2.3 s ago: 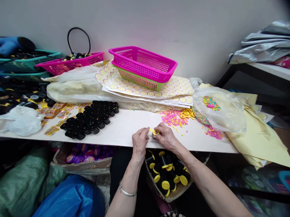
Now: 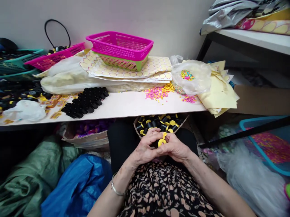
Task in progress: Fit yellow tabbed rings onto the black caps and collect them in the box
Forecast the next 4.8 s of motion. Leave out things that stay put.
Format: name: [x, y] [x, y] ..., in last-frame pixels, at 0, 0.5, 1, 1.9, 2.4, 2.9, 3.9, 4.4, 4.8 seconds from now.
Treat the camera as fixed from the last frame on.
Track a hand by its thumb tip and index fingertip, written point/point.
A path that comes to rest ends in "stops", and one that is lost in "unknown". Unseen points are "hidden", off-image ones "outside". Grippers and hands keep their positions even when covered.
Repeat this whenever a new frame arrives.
black cylindrical cap: [159, 140] [162, 146] [163, 139] [160, 140] [158, 142] [165, 148] [161, 148] hidden hidden
yellow tabbed ring: [162, 143] [164, 149] [166, 145] [160, 145] [160, 141] [167, 149] [162, 150] hidden hidden
left hand: [167, 154]/[167, 139] [168, 156]/[169, 138] [168, 149]/[163, 131] [166, 150]/[162, 139] [166, 148]/[164, 139] [165, 150]/[168, 148] [165, 153]/[166, 147] unknown
right hand: [157, 152]/[154, 139] [158, 157]/[156, 145] [168, 147]/[164, 133] [160, 149]/[159, 138] [174, 136]/[162, 137] [167, 155]/[160, 140] [162, 157]/[156, 147] [156, 143]/[154, 135] [152, 144]/[151, 136]

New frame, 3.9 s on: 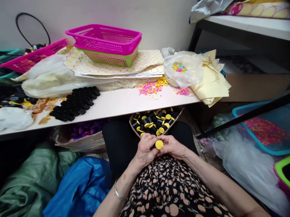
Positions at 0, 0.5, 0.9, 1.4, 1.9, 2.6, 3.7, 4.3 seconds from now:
black cylindrical cap: hidden hidden hidden hidden hidden [112, 106] [127, 107] [127, 106]
right hand: [159, 152]/[153, 142] [153, 139]/[151, 130] [149, 140]/[148, 132] [160, 98]/[158, 98] [159, 99]/[159, 102] [162, 96]/[161, 98] [127, 103]/[127, 106] [129, 102]/[128, 103]

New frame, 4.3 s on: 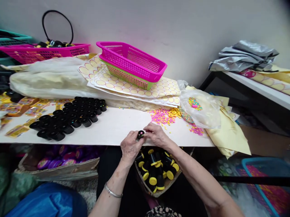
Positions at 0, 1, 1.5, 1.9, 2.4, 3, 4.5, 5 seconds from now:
black cylindrical cap: [140, 134] [141, 134] [141, 133] [141, 134] [140, 137] [143, 137] [143, 139] [143, 142]
yellow tabbed ring: hidden hidden [179, 128] [159, 128] [142, 133] [144, 134] [144, 137] [144, 139]
left hand: [143, 137]/[142, 135] [145, 136]/[141, 131] [146, 136]/[141, 129] [146, 137]/[142, 135] [141, 139]/[142, 136] [142, 130]/[144, 133] [149, 141]/[146, 135] [144, 131]/[144, 136]
right hand: [146, 133]/[144, 134] [173, 112]/[171, 114] [180, 125]/[180, 127] [160, 131]/[161, 128] [142, 136]/[144, 136] [144, 128]/[142, 133] [146, 132]/[143, 136] [144, 133]/[142, 136]

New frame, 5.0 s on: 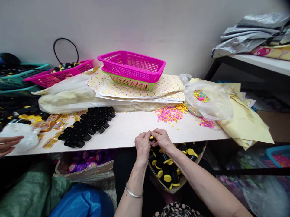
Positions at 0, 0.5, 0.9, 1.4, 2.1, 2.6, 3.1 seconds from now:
black cylindrical cap: [151, 140] [152, 136] [152, 137] [153, 142] [190, 189] [188, 190] [187, 166]
yellow tabbed ring: [151, 137] [153, 132] [152, 133] [155, 139] [194, 189] [190, 192] [187, 172]
left hand: [151, 130]/[152, 135] [152, 129]/[153, 132] [153, 128]/[151, 133] [160, 146]/[157, 136] [199, 192]/[199, 184] [196, 193]/[198, 187] [166, 180]/[165, 175]
right hand: [151, 131]/[150, 134] [151, 134]/[152, 134] [149, 134]/[153, 133] [154, 139]/[155, 139] [195, 201]/[182, 172] [189, 195]/[182, 179] [182, 175]/[183, 162]

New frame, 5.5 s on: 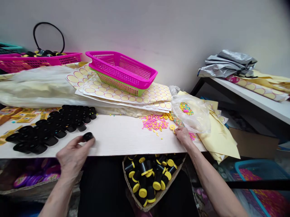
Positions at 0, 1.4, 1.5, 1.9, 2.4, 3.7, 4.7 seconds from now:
black cylindrical cap: [88, 137] [130, 140] stops
left hand: [98, 139]/[90, 136] [133, 143]/[132, 138] stops
right hand: [177, 130]/[174, 133] [163, 136]/[162, 138] [164, 134]/[163, 137] [190, 111]/[188, 111] [164, 130]/[163, 132] [165, 135]/[163, 136] [174, 121]/[173, 121]

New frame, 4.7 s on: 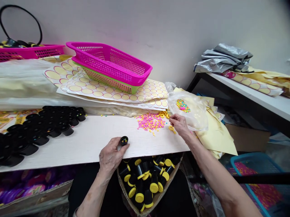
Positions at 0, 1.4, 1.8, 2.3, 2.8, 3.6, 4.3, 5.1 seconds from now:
right hand: [171, 119]/[170, 120] [132, 138]/[130, 141] [126, 140]/[126, 145] [127, 141]/[125, 145] [126, 141]/[125, 146] [154, 133]/[152, 134] [154, 128]/[153, 130] [161, 133]/[160, 135]

